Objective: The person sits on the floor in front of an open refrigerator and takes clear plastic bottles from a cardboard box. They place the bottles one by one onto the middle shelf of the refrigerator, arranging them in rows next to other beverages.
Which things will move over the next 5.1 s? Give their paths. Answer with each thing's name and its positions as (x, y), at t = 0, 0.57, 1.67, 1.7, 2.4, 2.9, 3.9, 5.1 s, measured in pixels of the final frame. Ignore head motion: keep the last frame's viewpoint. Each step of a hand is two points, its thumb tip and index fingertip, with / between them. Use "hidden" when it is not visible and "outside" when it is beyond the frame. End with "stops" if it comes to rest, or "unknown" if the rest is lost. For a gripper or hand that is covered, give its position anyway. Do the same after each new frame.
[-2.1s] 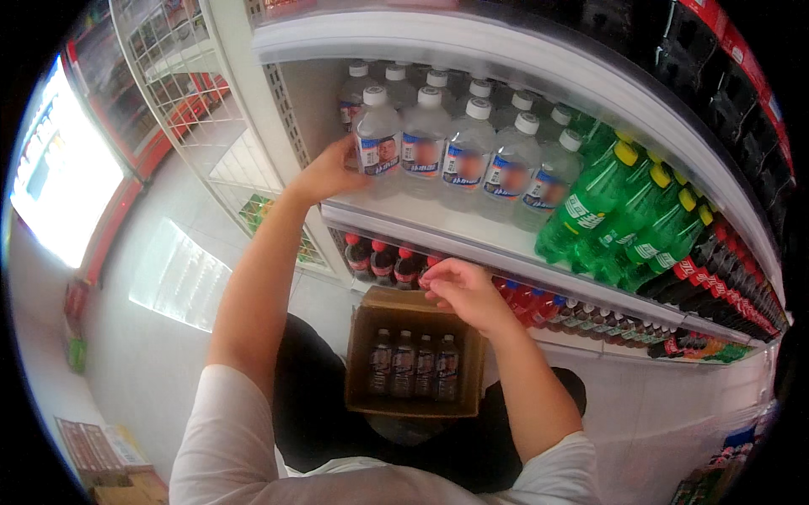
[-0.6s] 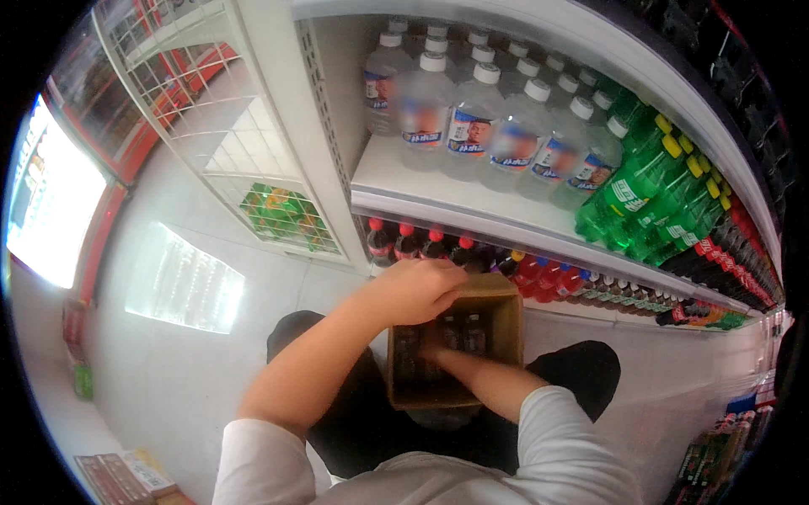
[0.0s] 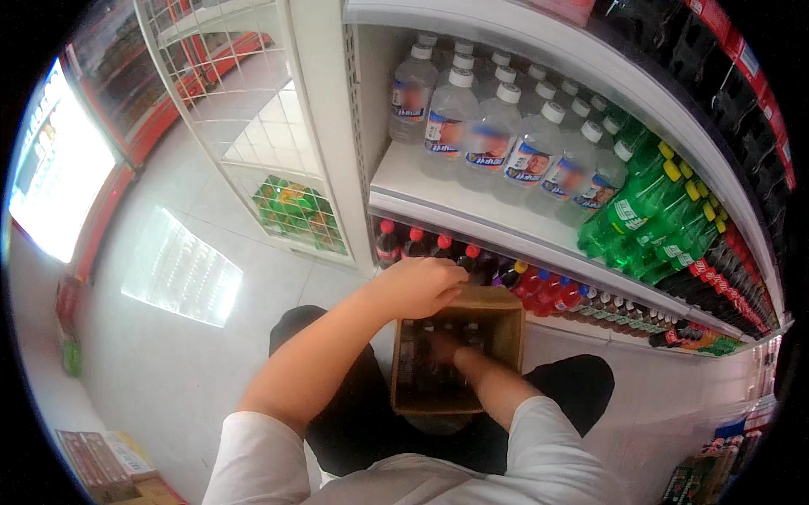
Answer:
clear bottle with white cap and blue label: (427, 353) (434, 351) (407, 196) (404, 193) (382, 143) (400, 127) (408, 114) (408, 114)
left hand: (455, 295)/(460, 282) (456, 295)/(458, 284) (404, 195)/(380, 154) (405, 194)/(378, 151) (388, 172)/(372, 165) (387, 146)/(368, 123) (443, 244)/(455, 209) (449, 243)/(455, 208)
right hand: (426, 356)/(420, 340) (433, 365)/(416, 341) (524, 292)/(516, 271) (523, 290)/(514, 271) (503, 300)/(497, 284) (494, 310)/(488, 295) (442, 369)/(441, 361) (405, 371)/(404, 334)

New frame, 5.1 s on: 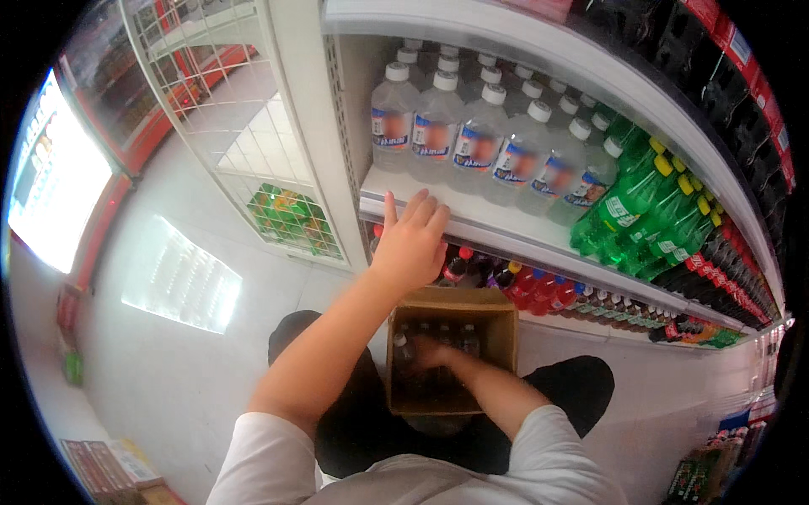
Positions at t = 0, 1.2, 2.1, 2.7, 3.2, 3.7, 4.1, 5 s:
clear bottle with white cap and blue label: (407, 359) (585, 213) (589, 204) stops
clear bottle with white cap and blue label: hidden (461, 355) (461, 355) (461, 355) (452, 351) (447, 349) (447, 352) (496, 309)
left hand: (439, 245)/(443, 210) (433, 251)/(444, 210) (429, 254)/(444, 207) (433, 254)/(449, 207) (434, 256)/(449, 209) (443, 255)/(453, 210) (440, 256)/(453, 211) (473, 341)/(492, 281)
right hand: (402, 373)/(401, 336) (578, 235)/(611, 210) (532, 258)/(549, 217) (450, 349)/(450, 339) (443, 361)/(440, 353) (453, 366)/(454, 356) (463, 367)/(466, 356) (497, 337)/(494, 292)

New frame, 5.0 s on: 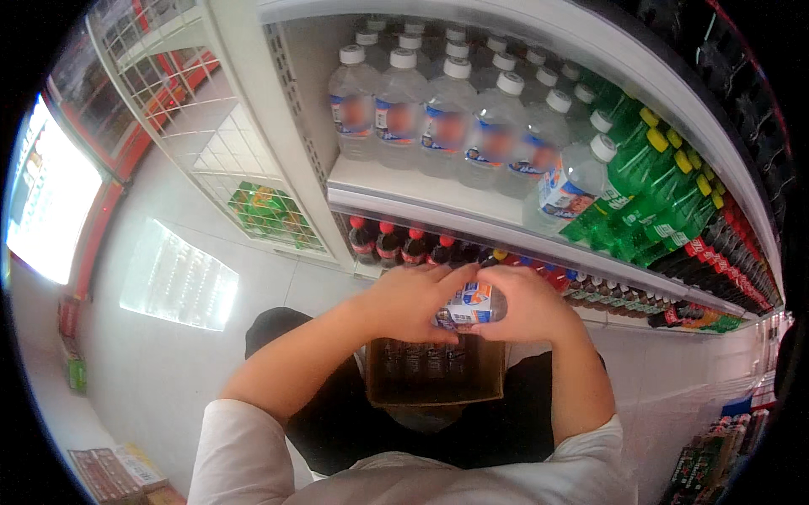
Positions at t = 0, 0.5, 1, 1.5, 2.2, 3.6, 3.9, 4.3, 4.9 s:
clear bottle with white cap and blue label: (469, 304) (454, 264) (457, 245) (538, 209) (542, 196) (528, 174) stops
left hand: (453, 336)/(472, 272) (447, 265)/(437, 213) (456, 242)/(432, 184) (459, 229)/(481, 202) (476, 257)/(502, 201) (420, 237)/(437, 209) (416, 240)/(432, 211) (426, 242)/(440, 209) (433, 251)/(449, 212)
right hand: (478, 331)/(475, 283) (494, 290)/(499, 249) (481, 271)/(463, 230) (497, 267)/(489, 211) (504, 267)/(546, 213) (416, 352)/(414, 337) (410, 351)/(406, 323) (421, 355)/(413, 328) (434, 344)/(431, 324)

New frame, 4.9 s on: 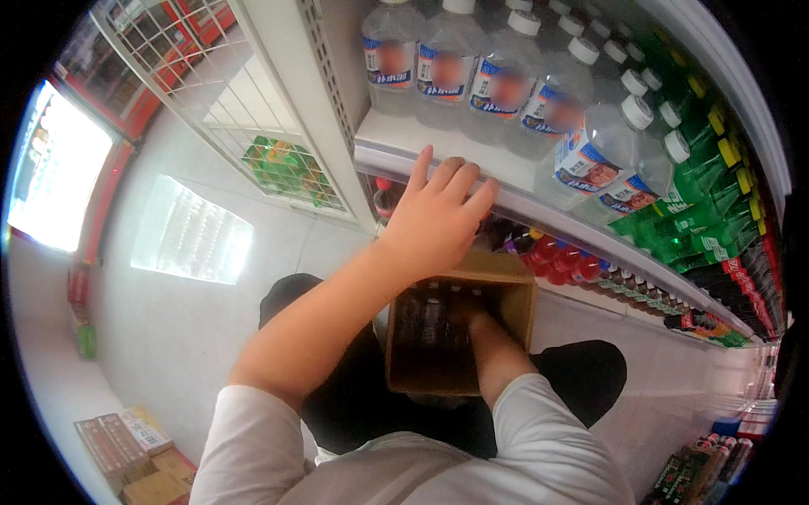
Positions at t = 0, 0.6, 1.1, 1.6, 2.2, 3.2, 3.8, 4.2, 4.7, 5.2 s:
clear bottle with white cap and blue label: hidden hidden hidden hidden hidden (514, 292) (460, 186) (513, 135) (545, 126) (551, 133)
left hand: (469, 225)/(492, 184) (465, 227)/(490, 188) (466, 229)/(492, 186) (466, 228)/(496, 185) (473, 228)/(501, 187) (465, 289)/(514, 255) (473, 180)/(453, 131) (511, 184)/(487, 120) (520, 177)/(497, 132) (489, 198)/(501, 147)
right hand: (451, 314)/(449, 292) (444, 312)/(442, 292) (449, 323)/(446, 305) (453, 349)/(452, 334) (456, 347)/(456, 333) (517, 293)/(503, 240) (528, 260)/(516, 244) (509, 261)/(497, 252) (467, 290)/(465, 280) (454, 333)/(455, 327)

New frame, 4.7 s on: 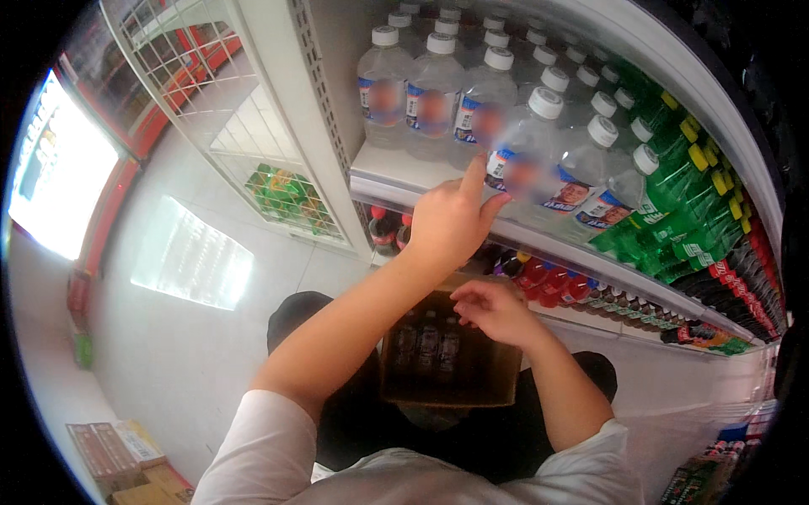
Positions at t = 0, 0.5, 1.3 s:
left hand: (502, 201)/(480, 160) (473, 223)/(483, 174) (468, 236)/(483, 174)
right hand: (456, 311)/(455, 302) (448, 357)/(450, 352) (432, 336)/(428, 314)

